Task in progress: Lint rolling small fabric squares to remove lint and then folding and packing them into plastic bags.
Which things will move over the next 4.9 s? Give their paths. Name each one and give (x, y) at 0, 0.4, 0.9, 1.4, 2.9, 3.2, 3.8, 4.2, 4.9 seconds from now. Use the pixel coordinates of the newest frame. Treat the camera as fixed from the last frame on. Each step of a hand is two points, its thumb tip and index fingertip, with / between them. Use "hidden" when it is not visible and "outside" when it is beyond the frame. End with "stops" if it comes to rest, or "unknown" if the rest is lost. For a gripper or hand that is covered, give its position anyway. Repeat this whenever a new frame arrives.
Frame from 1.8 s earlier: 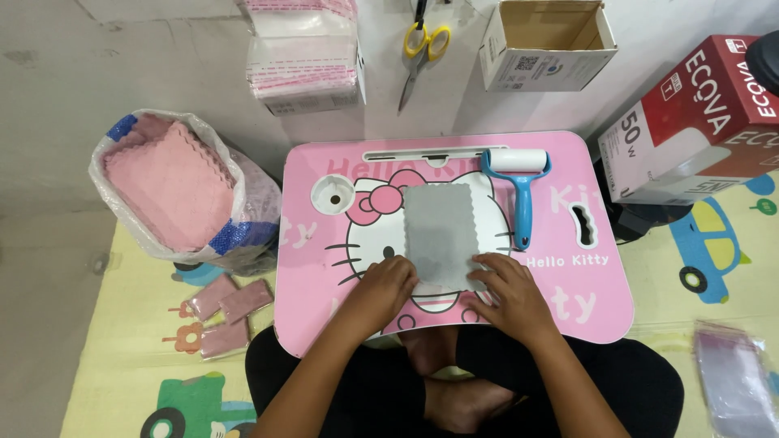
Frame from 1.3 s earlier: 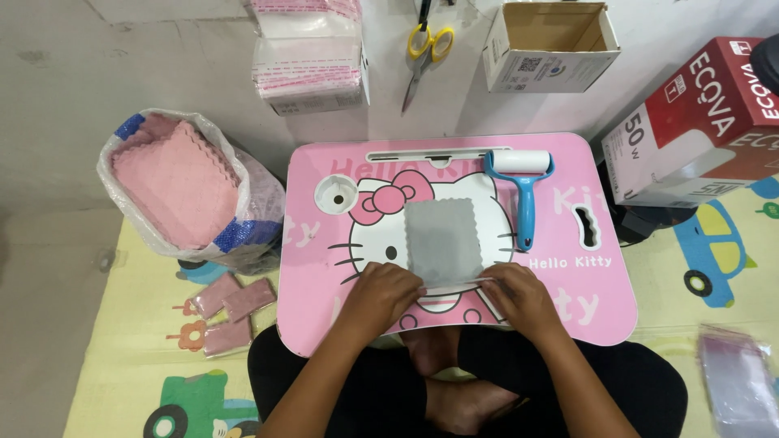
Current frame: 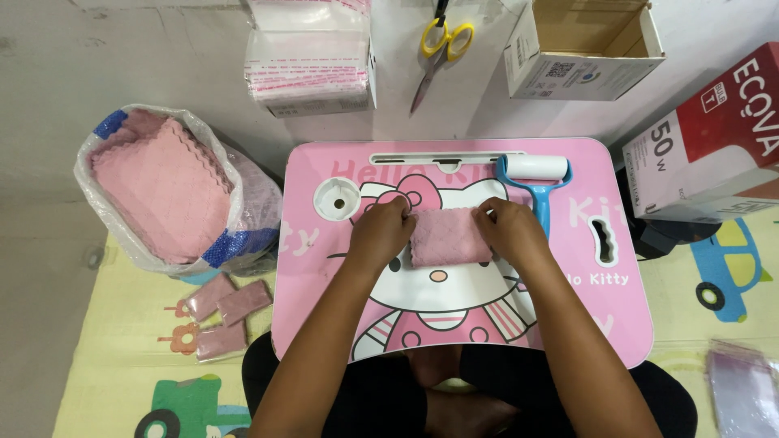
pink and grey fabric square: (449, 237) (450, 236) (441, 242) (438, 257) (412, 275) (402, 274) stops
blue lint roller: (538, 190) (538, 190) (538, 190) (496, 208) (469, 217) (446, 236) (441, 232) (458, 274) (451, 258)
left hand: (410, 220)/(405, 221) (410, 222)/(417, 217) (400, 225)/(414, 224) (403, 224)/(418, 227) (398, 223)/(415, 223) (387, 215)/(405, 194) (382, 211)/(397, 190) (395, 219)/(414, 224) (390, 216)/(407, 206)
right hand: (481, 218)/(480, 218) (480, 215)/(489, 212) (525, 207)/(545, 191) (499, 237)/(501, 205) (473, 245)/(470, 215) (450, 263)/(447, 235) (447, 261)/(441, 239) (464, 307)/(458, 282) (455, 292)/(451, 266)

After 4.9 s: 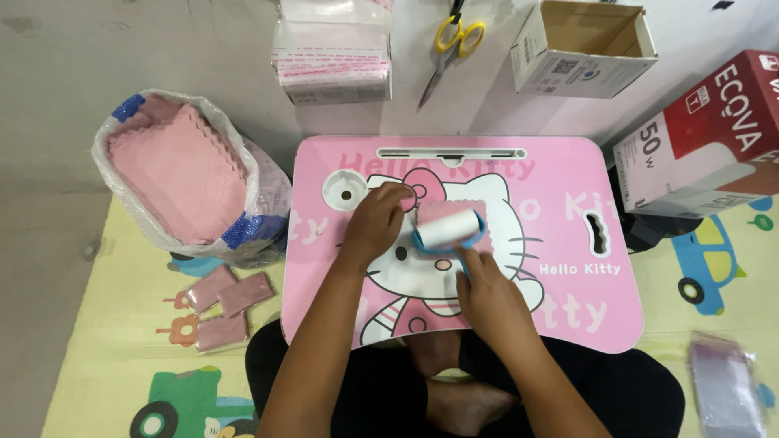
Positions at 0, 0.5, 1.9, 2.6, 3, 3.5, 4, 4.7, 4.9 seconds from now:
pink and grey fabric square: (452, 212) (447, 233) (459, 225) (467, 226) (467, 226) (467, 226) (477, 221) (488, 229) (493, 232)
blue lint roller: (455, 247) (502, 244) (526, 221) (492, 213) (441, 215) (522, 211) (513, 225) (534, 232) (547, 206)
left hand: (397, 206)/(414, 197) (421, 222)/(421, 202) (417, 218)/(419, 203) (400, 196)/(409, 187) (396, 193)/(406, 183) (426, 220)/(430, 201) (430, 239)/(442, 227) (414, 241)/(434, 224) (414, 248)/(431, 228)
right hand: (461, 277)/(457, 252) (520, 262)/(517, 232) (542, 229)/(539, 215) (513, 217)/(502, 206) (461, 220)/(446, 209) (540, 222)/(535, 205) (529, 232)/(522, 217) (556, 241)/(546, 225) (567, 229)/(565, 205)

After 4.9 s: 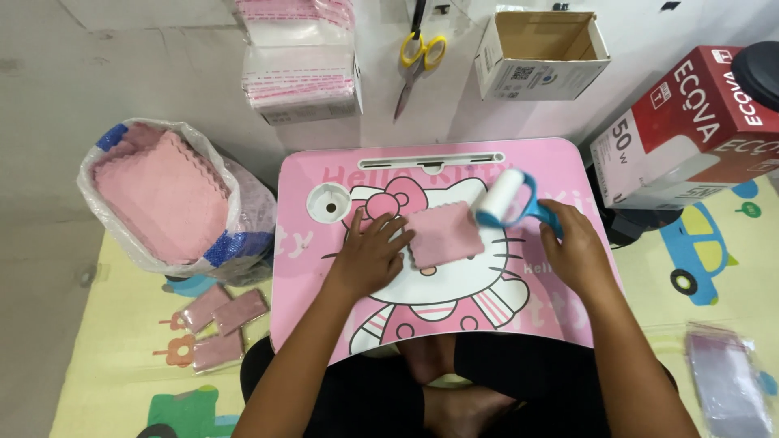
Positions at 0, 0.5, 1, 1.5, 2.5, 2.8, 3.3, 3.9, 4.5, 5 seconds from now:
pink and grey fabric square: (443, 234) (428, 254) (426, 254) (428, 256) (427, 224) (425, 224) (422, 229) (407, 231) (411, 233) (415, 237)
blue lint roller: (526, 206) (524, 202) (523, 201) (523, 201) (523, 201) (523, 201) (523, 200) (465, 228) (470, 227) (421, 226)
left hand: (398, 255)/(414, 235) (402, 289)/(410, 282) (395, 291)/(397, 287) (393, 282)/(400, 283) (403, 226)/(402, 234) (403, 220)/(399, 220) (402, 225)/(406, 221) (402, 226)/(407, 221) (401, 227)/(406, 222) (384, 209)/(392, 201)
right hand: (546, 227)/(541, 204) (508, 234)/(509, 214) (452, 297)/(451, 280) (449, 297)/(451, 277) (457, 227)/(457, 232) (450, 229)/(460, 230) (511, 223)/(536, 197) (489, 237)/(474, 230) (494, 236)/(476, 230) (447, 234)/(427, 230)

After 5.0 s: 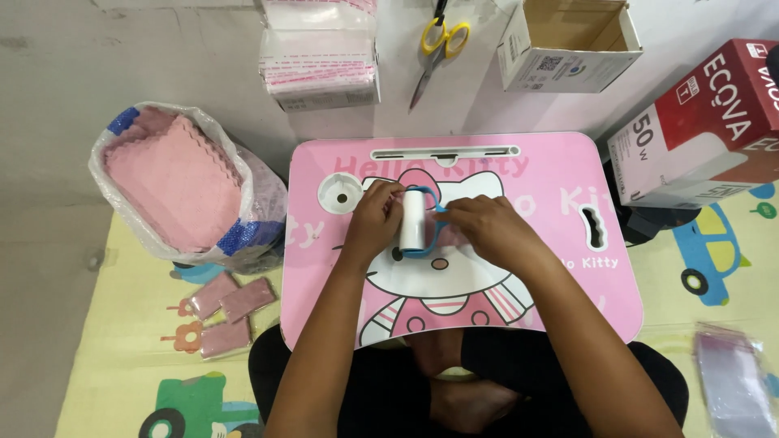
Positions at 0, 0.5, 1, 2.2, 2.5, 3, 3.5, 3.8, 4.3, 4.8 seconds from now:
pink and grey fabric square: (448, 234) (448, 234) (437, 228) (454, 237) (459, 250) (453, 223) (455, 223) (455, 224) (454, 230) (458, 220)
blue lint roller: (433, 219) (468, 220) (497, 226) (535, 193) (535, 196) (535, 196) (535, 196) (533, 194) (472, 210) (469, 261)
left hand: (396, 201)/(405, 192) (399, 200)/(407, 195) (423, 218)/(420, 202) (435, 228)/(427, 216) (436, 237)/(434, 221) (439, 228)/(439, 220) (428, 258)/(440, 248) (433, 267)/(445, 254) (437, 266)/(443, 254) (415, 252)/(419, 251)
right hand: (460, 227)/(440, 223) (493, 231)/(473, 225) (519, 238)/(503, 232) (524, 217)/(543, 189) (463, 230)/(462, 198) (470, 226)/(460, 182) (476, 262)/(460, 249) (511, 221)/(535, 190) (474, 234)/(478, 205) (468, 288)/(473, 252)

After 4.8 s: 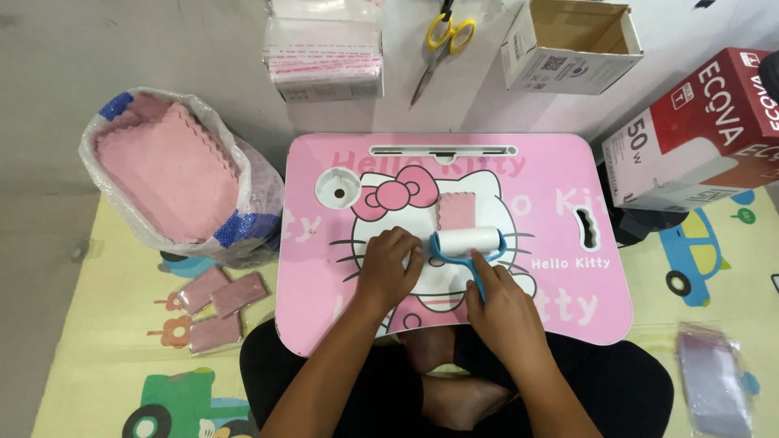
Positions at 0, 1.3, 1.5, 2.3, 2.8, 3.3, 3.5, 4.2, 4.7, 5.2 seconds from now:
blue lint roller: (471, 259) (471, 245) (471, 250) (473, 206) (640, 31) (601, 57) stops
left hand: (417, 250)/(421, 248) (417, 252)/(425, 243) (423, 256)/(425, 256) (440, 270)/(450, 252) (442, 273)/(452, 251) (441, 272)/(452, 251) stops
right hand: (470, 286)/(475, 250) (466, 272)/(471, 244) (468, 278)/(471, 247) (475, 231)/(475, 200) (636, 59)/(654, 33) (594, 1)/(607, 24) outside (370, 30)/outside outside outside

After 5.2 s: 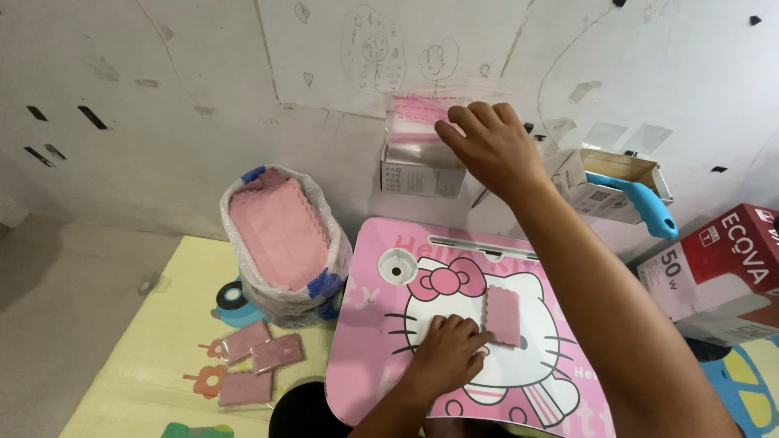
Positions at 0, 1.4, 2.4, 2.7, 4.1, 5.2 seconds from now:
clear plastic bag: (420, 127) (437, 116) (487, 345) (479, 346) (477, 363) (463, 376)
left hand: (482, 352)/(491, 337) (480, 350)/(493, 331) (450, 317)/(485, 313) (442, 332)/(463, 332) (454, 340)/(454, 341) (465, 341)/(469, 341)
right hand: (467, 124)/(450, 130) (477, 116)/(475, 111) (489, 342)/(485, 309) (483, 346)/(483, 320) (505, 311)/(497, 293) (489, 354)/(487, 315)

